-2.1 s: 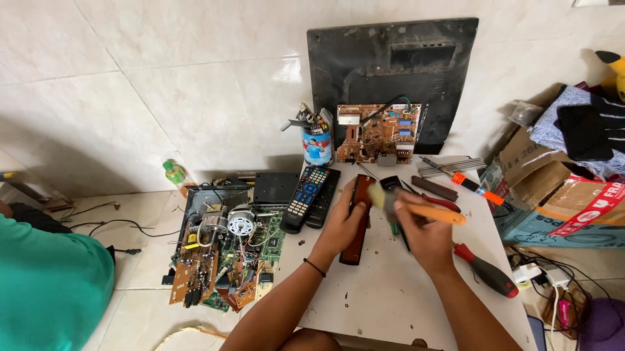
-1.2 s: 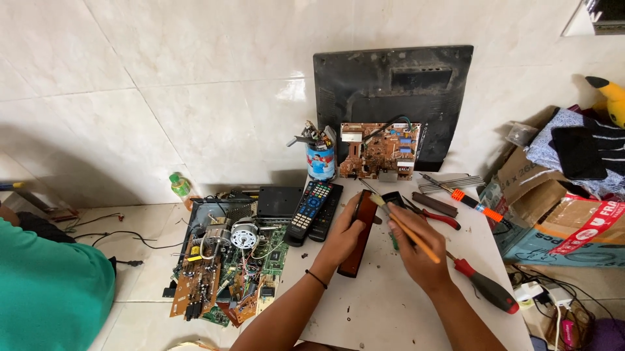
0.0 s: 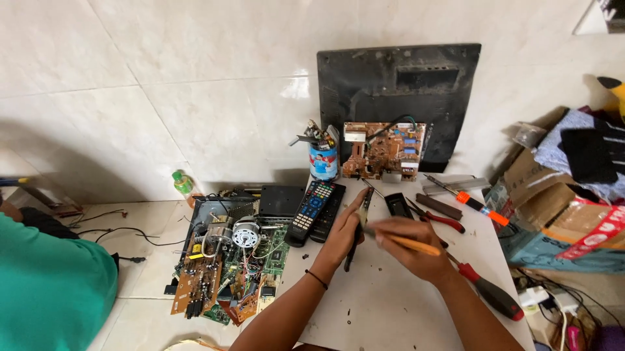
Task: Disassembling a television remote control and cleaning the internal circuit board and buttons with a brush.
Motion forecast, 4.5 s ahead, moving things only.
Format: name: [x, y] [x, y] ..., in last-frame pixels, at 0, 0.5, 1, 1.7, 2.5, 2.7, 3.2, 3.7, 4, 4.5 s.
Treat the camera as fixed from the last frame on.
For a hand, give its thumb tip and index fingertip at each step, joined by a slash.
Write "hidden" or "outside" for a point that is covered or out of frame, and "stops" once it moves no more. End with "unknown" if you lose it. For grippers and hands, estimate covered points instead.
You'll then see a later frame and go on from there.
black remote control front half with buttons: [358, 230] [363, 227] [361, 230] [361, 235] [357, 233] [356, 231] [359, 238] [357, 235] [359, 234] [370, 237]
paintbrush with orange handle: [398, 240] [434, 208] [426, 215] [386, 244] [378, 252] [403, 226] [413, 222] [406, 228] [422, 219] [404, 233]
left hand: [355, 212]/[365, 189] [368, 215]/[366, 206] [363, 218]/[368, 211] [362, 215]/[366, 210] [357, 213]/[361, 206] [355, 209]/[358, 203] [360, 215]/[363, 209] [357, 213]/[361, 208] [355, 212]/[361, 206] [365, 215]/[369, 211]
right hand: [375, 239]/[368, 228] [420, 201]/[423, 191] [409, 208]/[411, 195] [375, 255]/[372, 243] [366, 257]/[357, 249] [389, 222]/[381, 208] [397, 218]/[395, 202] [390, 228]/[385, 237] [414, 209]/[399, 210] [383, 226]/[381, 231]

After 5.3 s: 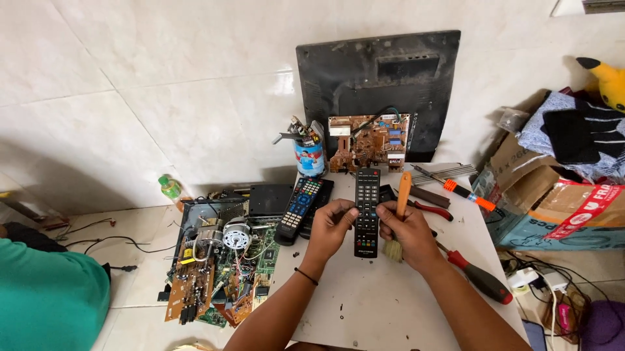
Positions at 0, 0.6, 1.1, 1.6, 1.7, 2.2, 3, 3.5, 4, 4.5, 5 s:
black remote control front half with buttons: [367, 214] [363, 208] [364, 210] [367, 209] [366, 210] [366, 211] [369, 210] [362, 207] [361, 203] stops
paintbrush with orange handle: [399, 216] [396, 214] [398, 217] [401, 217] [401, 216] [400, 219] [396, 219] [392, 223] [388, 226] stops
right hand: [377, 205]/[375, 211] [370, 209]/[369, 210] [377, 209]/[371, 211] [381, 208]/[373, 209] [379, 207]/[372, 210] [376, 213]/[372, 213] [370, 219]/[373, 216] [366, 226]/[368, 226] [366, 235]/[370, 234] [366, 237]/[369, 236] [372, 241]/[371, 238]

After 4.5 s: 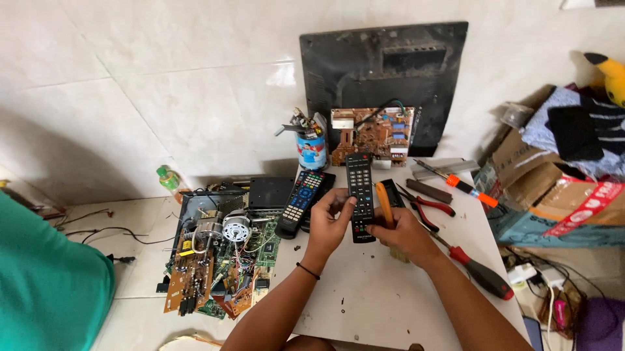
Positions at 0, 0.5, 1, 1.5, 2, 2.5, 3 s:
black remote control front half with buttons: [361, 198] [358, 196] [356, 195] [358, 195] [360, 195] [352, 210] [363, 228]
left hand: [354, 198]/[356, 198] [349, 197]/[354, 196] [348, 195]/[351, 193] [349, 196]/[353, 194] [351, 197]/[355, 196] [327, 187]/[343, 200] [352, 201]/[357, 207]
right hand: [366, 231]/[369, 230] [372, 236]/[371, 232] [368, 230]/[378, 240] [370, 220]/[374, 230] [373, 213]/[370, 216] [367, 228]/[365, 224] [376, 218]/[372, 217]

